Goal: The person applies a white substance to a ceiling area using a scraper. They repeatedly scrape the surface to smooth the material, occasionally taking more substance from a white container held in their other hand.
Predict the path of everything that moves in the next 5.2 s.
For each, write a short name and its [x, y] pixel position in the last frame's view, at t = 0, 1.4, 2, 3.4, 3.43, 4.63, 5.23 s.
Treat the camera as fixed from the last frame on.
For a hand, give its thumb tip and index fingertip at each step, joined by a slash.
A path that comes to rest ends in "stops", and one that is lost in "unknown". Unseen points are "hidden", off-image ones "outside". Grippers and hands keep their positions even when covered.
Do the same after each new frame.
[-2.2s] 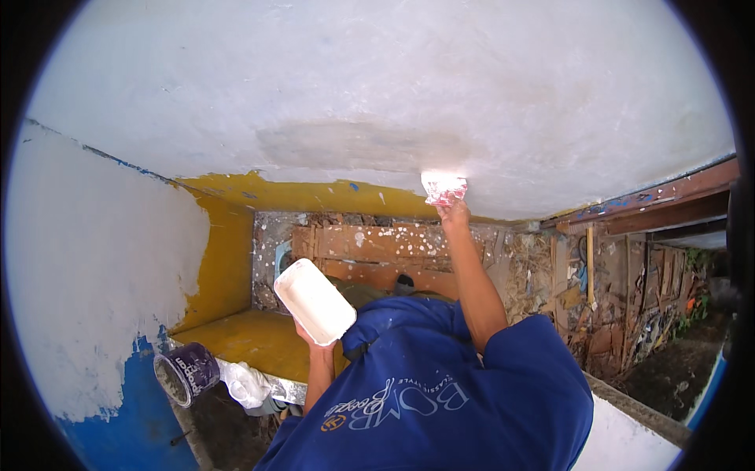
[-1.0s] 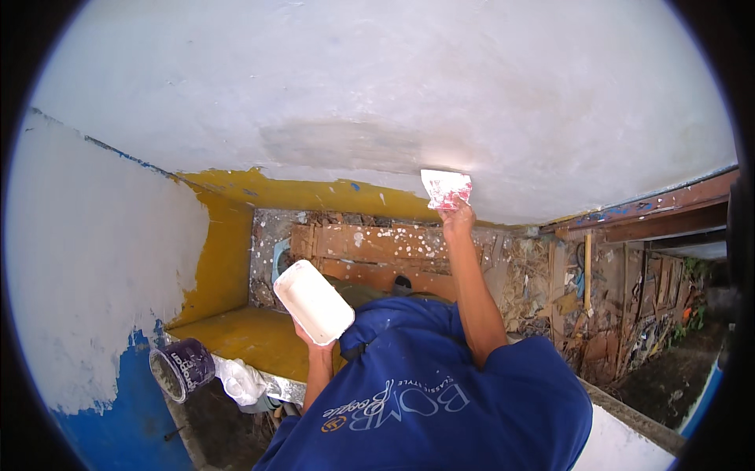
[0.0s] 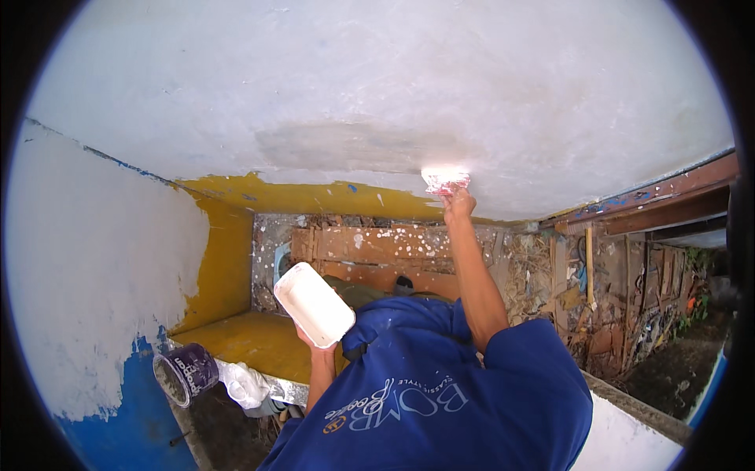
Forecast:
red scraper coated in white putty: [446, 180] [473, 174] [492, 181] [511, 170] [514, 176] [501, 157] [499, 159]
right hand: [456, 184]/[454, 182] [482, 184]/[480, 180] [497, 193]/[495, 187] [524, 181]/[519, 175] [528, 185]/[523, 179] [519, 165]/[516, 160] [511, 168]/[511, 164]

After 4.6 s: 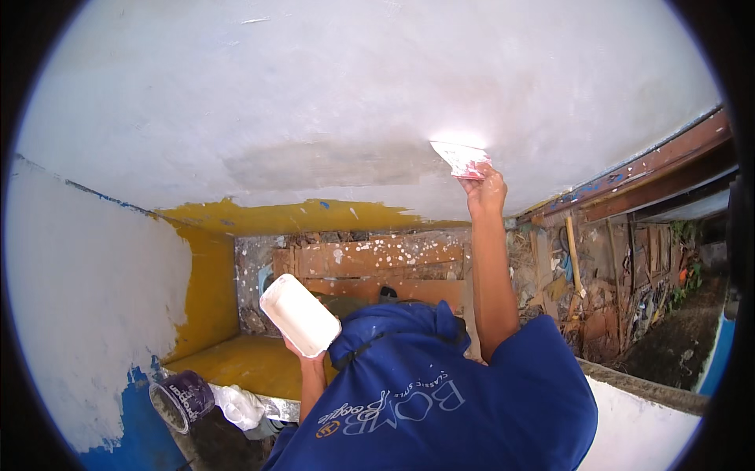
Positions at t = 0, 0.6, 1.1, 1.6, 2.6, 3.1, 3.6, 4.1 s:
white rectangular plastic container: [300, 316] [300, 312] [299, 316] [300, 312] [303, 313] [322, 285] [308, 311] [289, 324]
red scraper coated in white putty: [464, 159] [462, 162] [445, 190] [493, 167] [468, 175] [358, 260] [342, 212] [323, 183]
left hand: [282, 322]/[299, 299] [281, 320]/[299, 298] [280, 324]/[298, 302] [281, 319]/[300, 297] [279, 321]/[300, 296] [294, 290]/[314, 264] [280, 321]/[293, 297] [265, 336]/[273, 309]
right hand: [482, 165]/[479, 160] [475, 169]/[474, 165] [452, 198]/[452, 195] [499, 179]/[501, 172] [481, 186]/[478, 179] [366, 252]/[359, 240] [354, 211]/[353, 210] [335, 183]/[333, 183]

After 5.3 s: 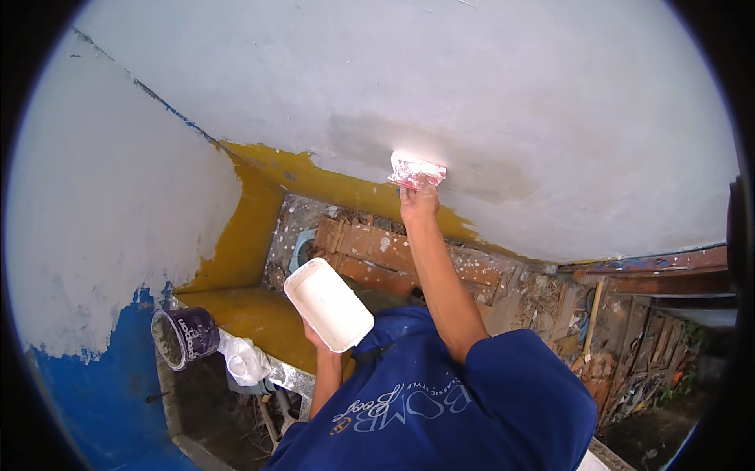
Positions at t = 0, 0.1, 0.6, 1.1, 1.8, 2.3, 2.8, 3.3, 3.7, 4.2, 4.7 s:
white rectangular plastic container: [329, 305] [329, 300] [335, 293] [344, 287] [382, 266] [384, 266] [386, 271] [389, 269] [390, 256] [401, 265] [377, 270]
red scraper coated in white putty: [416, 172] [421, 157] [437, 199] [490, 187] [378, 284] [374, 276] [392, 272] [433, 263] [450, 255] [453, 256] [521, 229]
left hand: [301, 309]/[319, 285] [301, 305]/[319, 281] [308, 298]/[325, 275] [317, 289]/[337, 265] [349, 271]/[375, 252] [354, 274]/[378, 257] [357, 273]/[380, 255] [361, 268]/[381, 250] [363, 252]/[383, 235] [378, 258]/[397, 244] [355, 267]/[378, 252]
right hand: [422, 177]/[422, 175] [431, 163]/[429, 161] [444, 201]/[445, 199] [510, 196]/[510, 183] [393, 291]/[396, 283] [389, 279]/[389, 271] [395, 280]/[396, 272] [434, 258]/[431, 260] [461, 266]/[456, 252] [467, 266]/[462, 252] [526, 238]/[525, 236]

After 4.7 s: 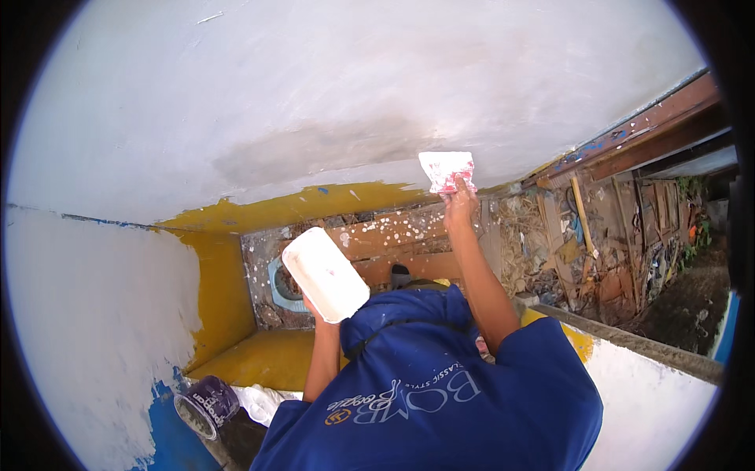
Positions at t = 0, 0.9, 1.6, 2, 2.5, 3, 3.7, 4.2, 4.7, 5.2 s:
red scraper coated in white putty: [448, 171] [432, 171] [459, 157] [468, 96] [437, 166] [450, 124] [466, 155] [496, 111] [467, 83] [455, 127]
left hand: [302, 282]/[320, 257] [293, 291]/[315, 263] [300, 291]/[320, 263] [301, 295]/[317, 271] [296, 294]/[312, 270] [302, 289]/[320, 266] [302, 290]/[315, 268] stops
right hand: [456, 176]/[456, 175] [439, 175]/[442, 174] [472, 160]/[471, 158] [489, 103]/[485, 102] [446, 172]/[446, 172] [466, 131]/[464, 129] [476, 160]/[475, 159] [515, 121]/[509, 116] [485, 82]/[480, 85] [469, 132]/[466, 132]

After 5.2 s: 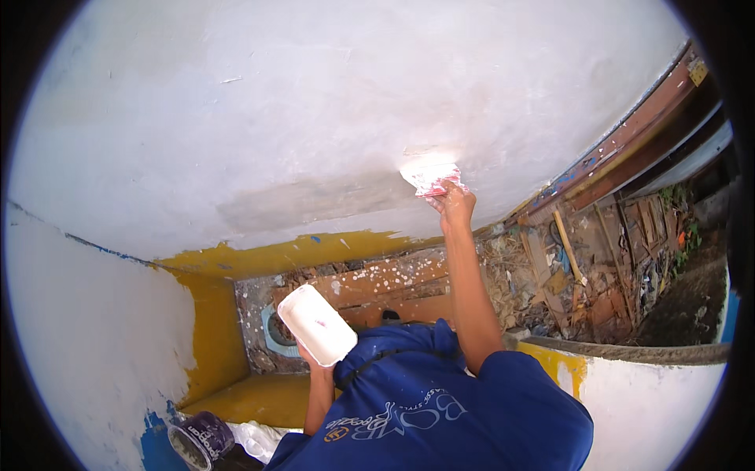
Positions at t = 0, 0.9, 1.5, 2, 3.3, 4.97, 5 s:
red scraper coated in white putty: [432, 175] [443, 135] [434, 161] [431, 164] [425, 198] [452, 137] [460, 137]
right hand: [444, 180]/[442, 179] [463, 146]/[457, 143] [448, 170]/[444, 168] [415, 179]/[427, 171] [437, 200]/[434, 198] [470, 149]/[466, 143] [477, 147]/[473, 141]

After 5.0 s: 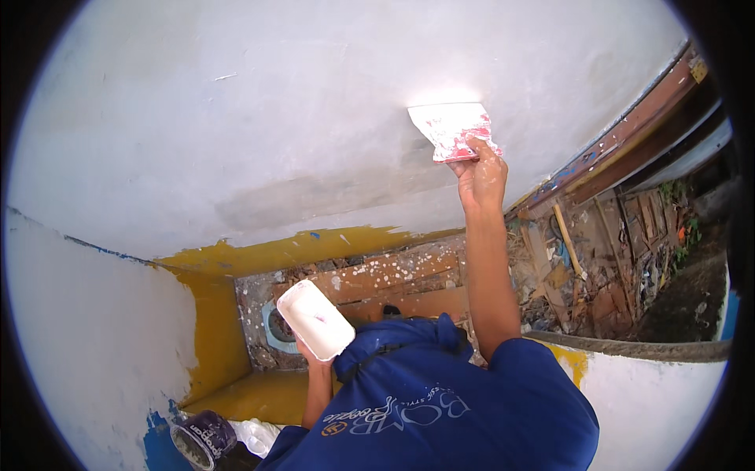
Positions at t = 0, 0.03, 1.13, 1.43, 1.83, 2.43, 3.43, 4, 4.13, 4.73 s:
red scraper coated in white putty: [454, 131] [462, 131] [467, 130] [450, 202] [419, 187] [408, 226] [407, 169] [443, 205] [440, 198] [496, 105]
right hand: [472, 143]/[468, 137] [479, 141]/[475, 135] [485, 143]/[480, 137] [457, 205]/[456, 202] [429, 196]/[429, 192] [414, 229]/[412, 226] [421, 175]/[417, 171] [455, 205]/[454, 201] [453, 201]/[448, 198] [509, 124]/[505, 118]

